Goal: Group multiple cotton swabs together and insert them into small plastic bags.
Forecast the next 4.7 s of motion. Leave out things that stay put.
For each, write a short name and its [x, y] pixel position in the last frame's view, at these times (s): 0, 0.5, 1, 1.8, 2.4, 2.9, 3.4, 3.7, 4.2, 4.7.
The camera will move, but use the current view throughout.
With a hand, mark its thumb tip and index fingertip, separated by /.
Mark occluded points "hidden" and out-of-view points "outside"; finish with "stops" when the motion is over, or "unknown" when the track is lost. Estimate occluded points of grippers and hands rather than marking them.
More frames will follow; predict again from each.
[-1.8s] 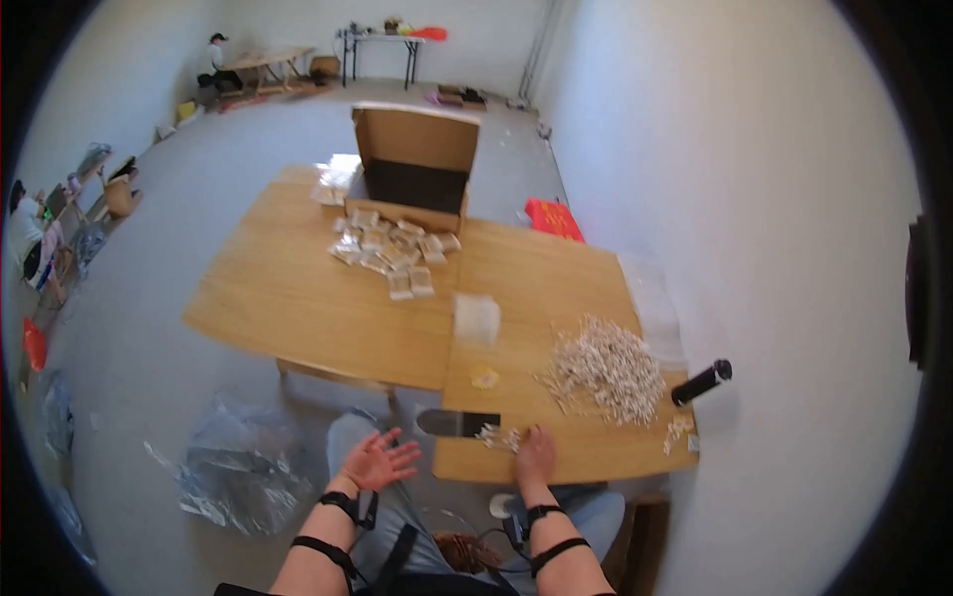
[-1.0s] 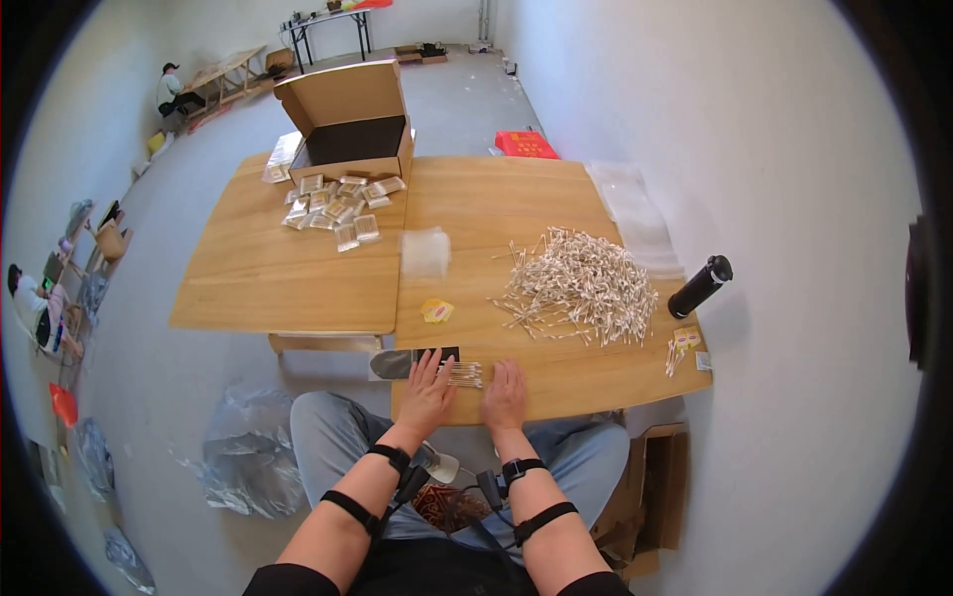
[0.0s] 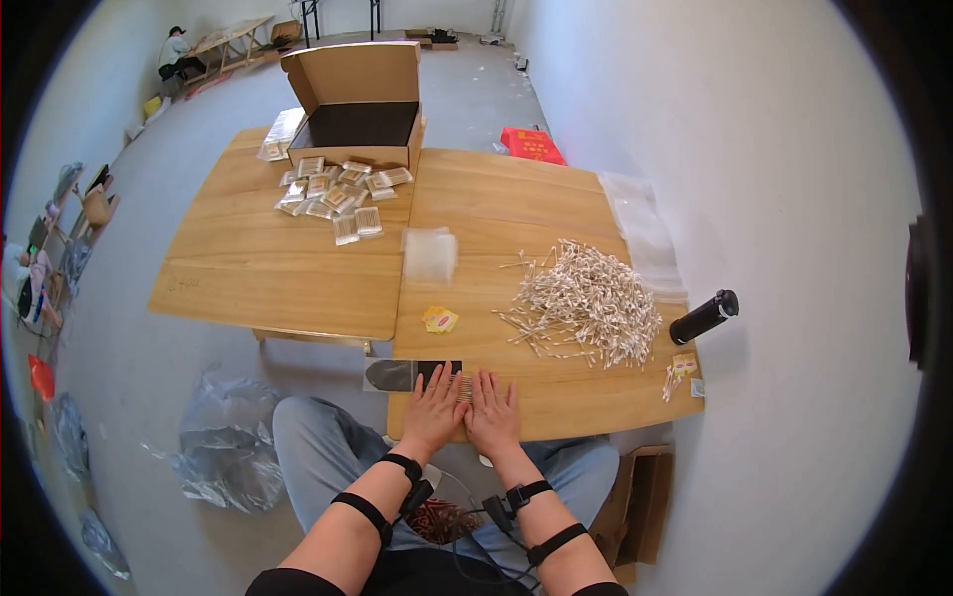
right hand: [467, 406]/[477, 375] [463, 404]/[470, 373] [476, 399]/[479, 371] [508, 365]/[512, 363] [490, 378]/[483, 374] [479, 403]/[488, 374] [477, 399]/[483, 370] [479, 399]/[482, 369] [503, 400]/[495, 396] [502, 399]/[494, 395]

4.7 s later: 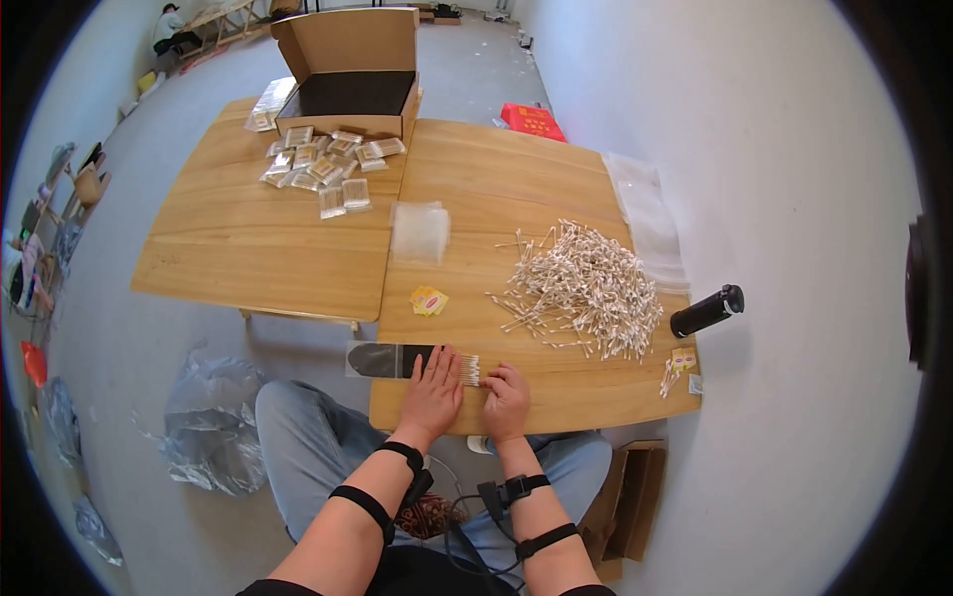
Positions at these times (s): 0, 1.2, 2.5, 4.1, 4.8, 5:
right hand: [493, 387]/[485, 383] [489, 386]/[481, 377] [468, 387]/[474, 358] unknown

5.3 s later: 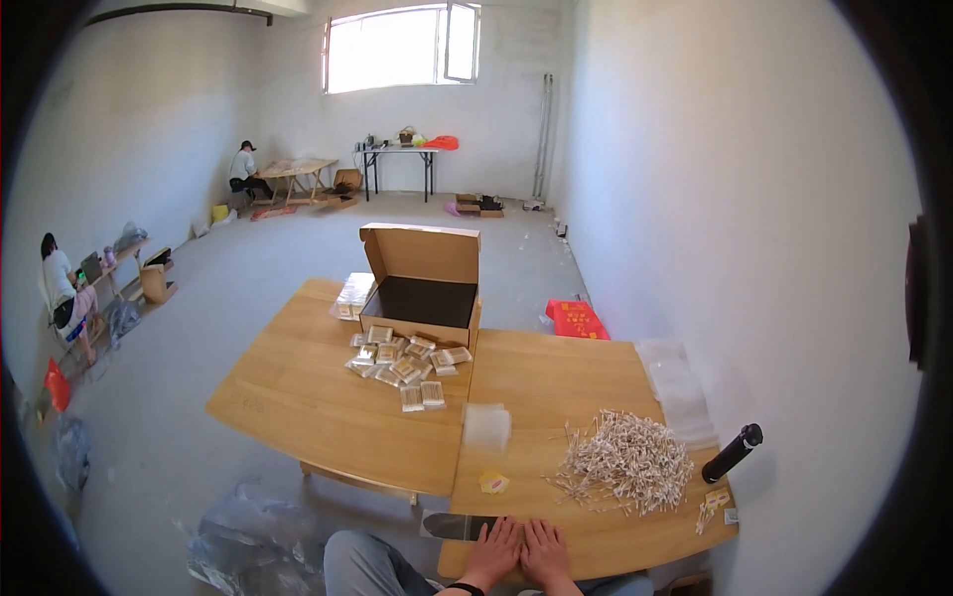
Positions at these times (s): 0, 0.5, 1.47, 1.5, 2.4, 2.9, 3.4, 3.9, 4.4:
left hand: [520, 546]/[517, 525] [524, 550]/[521, 528] [521, 548]/[517, 528] [520, 547]/[516, 528] [501, 546]/[498, 524] [501, 546]/[496, 524] [514, 541]/[509, 520] [520, 549]/[517, 526] [518, 550]/[515, 526]
right hand: [523, 547]/[529, 526] [526, 549]/[532, 529] [524, 548]/[529, 529] [524, 547]/[529, 528] [509, 547]/[515, 526] [506, 545]/[513, 527] [532, 540]/[535, 531] [543, 547]/[542, 546] [543, 548]/[538, 546]

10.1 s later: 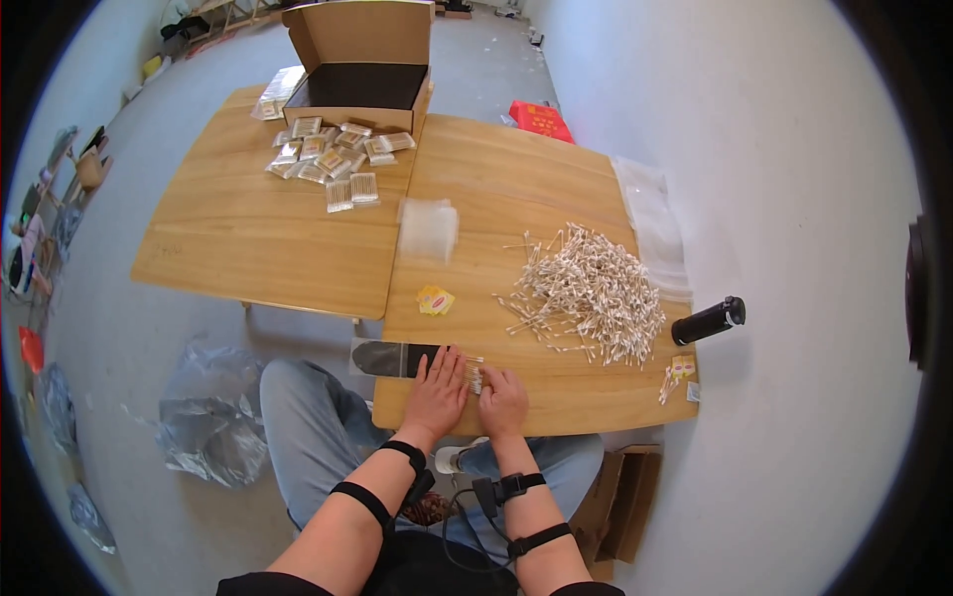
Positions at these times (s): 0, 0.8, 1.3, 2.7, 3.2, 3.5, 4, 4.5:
small bunch of cotton swabs: [475, 375] [475, 376] [472, 376] [470, 367] [447, 362] [434, 359] [415, 355] [413, 359]
left hand: [467, 387]/[461, 354] [468, 388]/[462, 356] [467, 386]/[461, 355] [461, 385]/[456, 356] [408, 368]/[401, 356] [401, 363]/[396, 358] [404, 365]/[398, 364] [373, 335]/[366, 332]
right hand: [490, 385]/[484, 370] [488, 375]/[481, 357] [493, 370]/[485, 355] [466, 384]/[480, 353] unknown

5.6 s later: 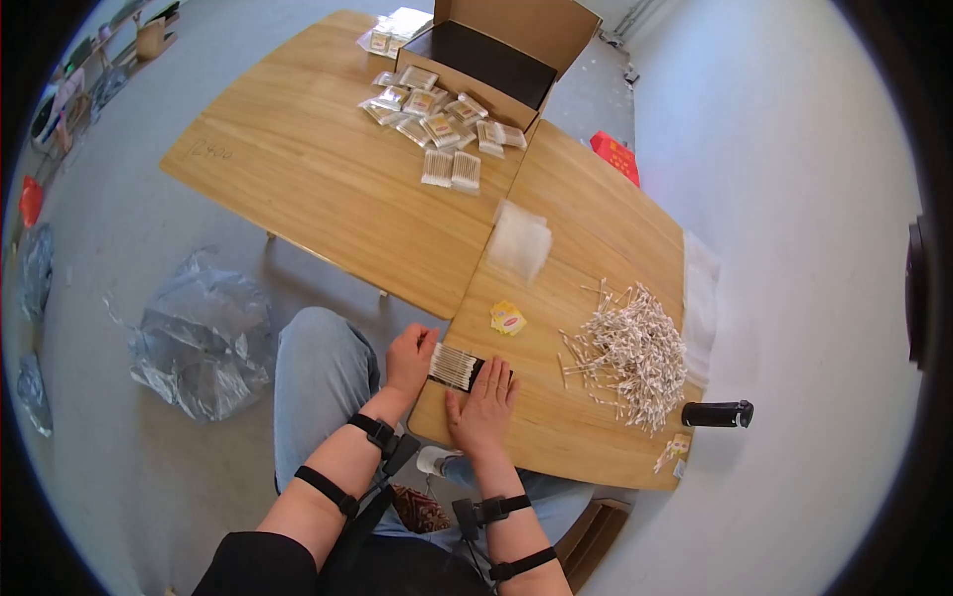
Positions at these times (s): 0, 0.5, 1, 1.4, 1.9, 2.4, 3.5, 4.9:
small yellow label: hidden hidden hidden hidden hidden hidden [505, 320] [465, 364]
left hand: [436, 331]/[427, 336] [436, 333]/[428, 337] [436, 332]/[428, 337] [437, 332]/[428, 335] [436, 333]/[428, 332] [446, 351]/[442, 322] [452, 372]/[452, 340] [455, 368]/[456, 336]

